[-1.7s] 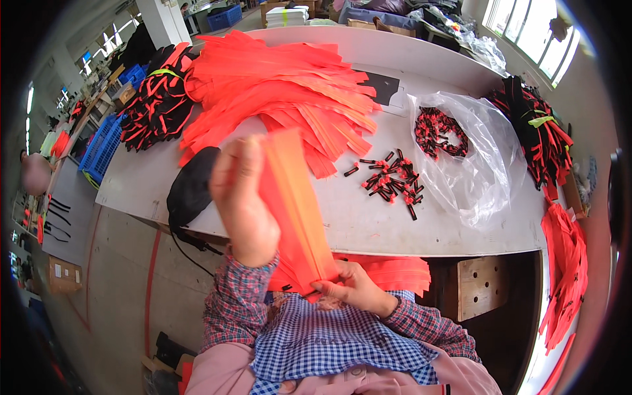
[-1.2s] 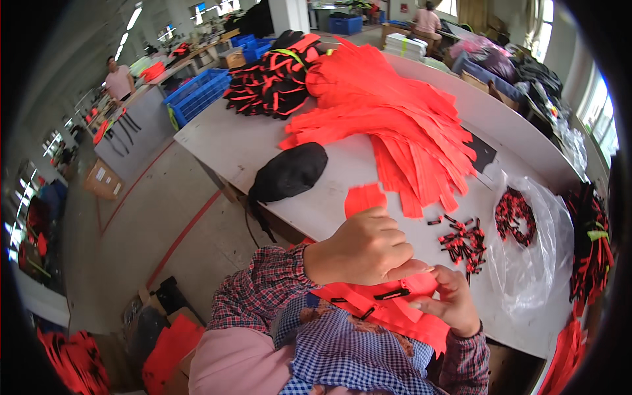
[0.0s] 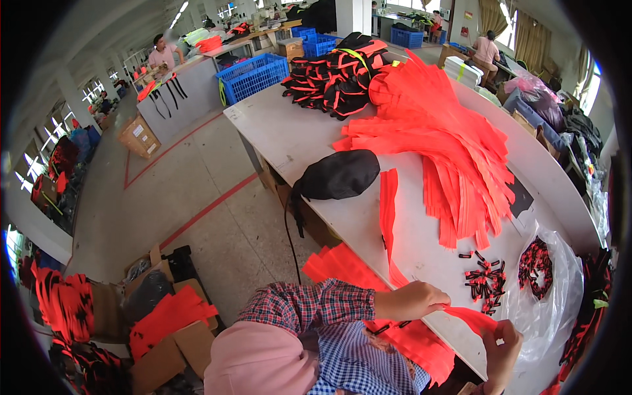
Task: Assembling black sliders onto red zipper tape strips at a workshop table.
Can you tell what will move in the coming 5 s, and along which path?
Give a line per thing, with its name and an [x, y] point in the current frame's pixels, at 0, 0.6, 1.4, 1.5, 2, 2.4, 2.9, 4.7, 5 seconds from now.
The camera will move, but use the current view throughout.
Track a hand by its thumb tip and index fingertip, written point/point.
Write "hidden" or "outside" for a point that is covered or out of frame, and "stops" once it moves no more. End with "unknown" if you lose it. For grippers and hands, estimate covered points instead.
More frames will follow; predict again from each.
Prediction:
red zipper tape strip: [397, 276] [383, 279] [393, 284] [405, 286] [408, 288] [419, 282] [411, 272] [435, 278] [434, 281]
black zipper slider: [405, 323] hidden hidden hidden hidden hidden [436, 321] [431, 336] [428, 338]
black zipper slider: hidden hidden hidden hidden hidden hidden [472, 293] [442, 317] [437, 325]
left hand: [441, 311]/[447, 306] [457, 322]/[466, 310] [438, 329]/[461, 320] [441, 323]/[452, 319] [442, 322]/[449, 321] [443, 314]/[450, 307] [434, 302]/[438, 297] [447, 304]/[456, 298] [445, 313]/[454, 310]
right hand: [484, 331]/[490, 333] [463, 318]/[459, 320] [449, 327]/[445, 327] [447, 324]/[441, 322] [442, 319]/[434, 318] [456, 301]/[449, 304] [472, 301]/[473, 304] [453, 325]/[453, 320] [448, 326]/[443, 322]

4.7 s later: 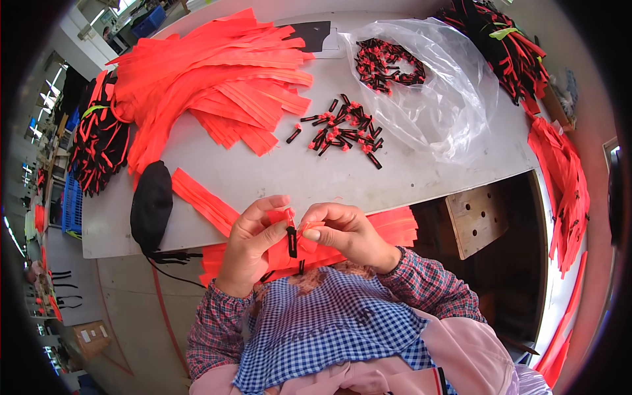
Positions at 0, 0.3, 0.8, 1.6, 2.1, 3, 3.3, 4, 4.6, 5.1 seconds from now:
red zipper tape strip: [235, 225] [238, 228] [241, 224] [240, 231] [238, 233] [238, 230] [317, 220] [314, 247] [298, 247] [298, 247]
red zipper tape strip: hidden hidden hidden hidden hidden hidden hidden hidden [213, 76] [225, 55]
black zipper slider: [301, 267] [302, 271] [303, 263] [303, 269] hidden hidden [260, 279] [299, 265] stops
black zipper slider: [291, 240] [295, 250] [307, 247] [299, 251] [295, 252] [320, 249] [307, 258] stops
left hand: [283, 223]/[286, 205] [290, 232]/[300, 215] [295, 235]/[296, 210] [300, 253]/[305, 241] [304, 253]/[308, 241] [312, 238]/[310, 225] [295, 253]/[286, 235] [278, 272]/[285, 253] [213, 85]/[215, 76] [227, 58]/[227, 54]
right hand: [312, 233]/[305, 229] [310, 237]/[302, 239] [310, 234]/[302, 223] [311, 261]/[304, 246] [310, 260]/[306, 244] [311, 224]/[310, 226] [490, 103]/[465, 93] [405, 222]/[406, 211] [368, 213]/[364, 205] [332, 196]/[330, 185]

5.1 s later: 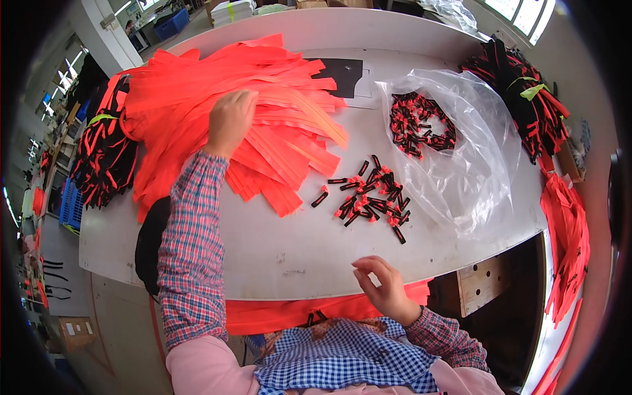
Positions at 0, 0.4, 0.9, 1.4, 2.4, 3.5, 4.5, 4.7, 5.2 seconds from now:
red zipper tape strip: [252, 96] [303, 253] [268, 287] [277, 290] [276, 287] [267, 293] [270, 304] [273, 304] [277, 305]
black zipper slider: hidden hidden hidden hidden [365, 214] [362, 318] [305, 319] [309, 321] [314, 331]
left hand: [255, 100]/[254, 95] [312, 268]/[315, 255] [325, 309]/[323, 302] [326, 312]/[326, 302] [323, 305]/[321, 292] [336, 315]/[338, 303] [324, 321]/[331, 301] [332, 326]/[331, 296] [324, 331]/[330, 321]
right hand: [356, 276]/[356, 265] [351, 241]/[343, 242] [348, 297]/[343, 285] [335, 310]/[331, 312] [374, 217]/[376, 220] [342, 319]/[338, 305] [336, 317]/[336, 321] [340, 317]/[333, 312] [336, 339]/[337, 329]

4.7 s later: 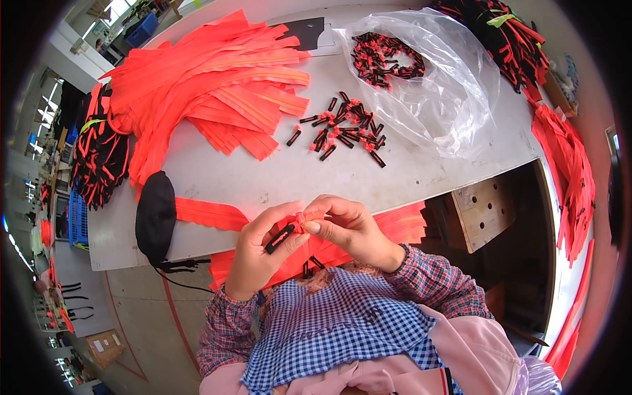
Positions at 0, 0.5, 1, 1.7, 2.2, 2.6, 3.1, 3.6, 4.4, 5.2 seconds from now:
red zipper tape strip: [242, 220] [246, 221] [247, 221] [246, 219] [239, 222] [260, 230] [344, 192] [297, 232] [292, 228] [302, 263]
black zipper slider: [280, 237] [288, 248] [287, 249] [286, 242] [290, 242] [306, 253] [384, 162] [334, 223] [318, 214] hidden
left hand: [307, 241]/[301, 208] [301, 251]/[305, 237] [303, 252]/[308, 241] [312, 240]/[310, 232] [314, 237]/[309, 229] [331, 251]/[331, 237] [243, 239]/[237, 227] [203, 227]/[197, 214] [195, 236]/[178, 240] [301, 258]/[297, 245]
right hand: [311, 227]/[304, 223] [311, 254]/[308, 238] [311, 257]/[307, 242] [310, 247]/[314, 235] [320, 224]/[317, 224] [367, 158]/[351, 165] [521, 127]/[515, 118] [394, 182]/[395, 188] [397, 195]/[398, 198] [312, 243]/[307, 233]

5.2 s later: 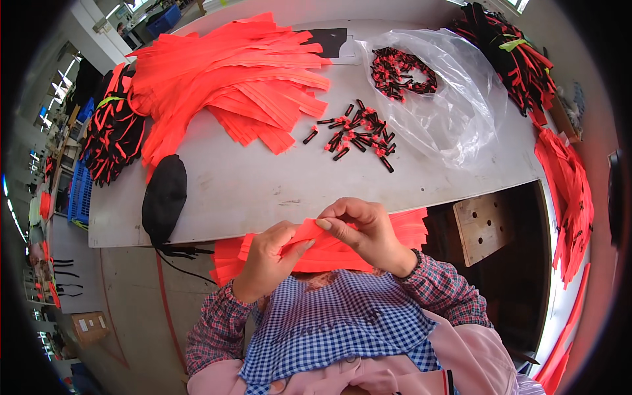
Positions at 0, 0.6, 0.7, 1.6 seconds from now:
red zipper tape strip: [311, 247] [315, 251] [319, 251] [302, 237]
left hand: [311, 243]/[309, 230] [313, 233]/[312, 219] [312, 233]/[311, 222] [284, 218]/[285, 205]
right hand: [323, 228]/[320, 219] [322, 230]/[320, 229] [320, 229]/[322, 234] [344, 147]/[350, 143]

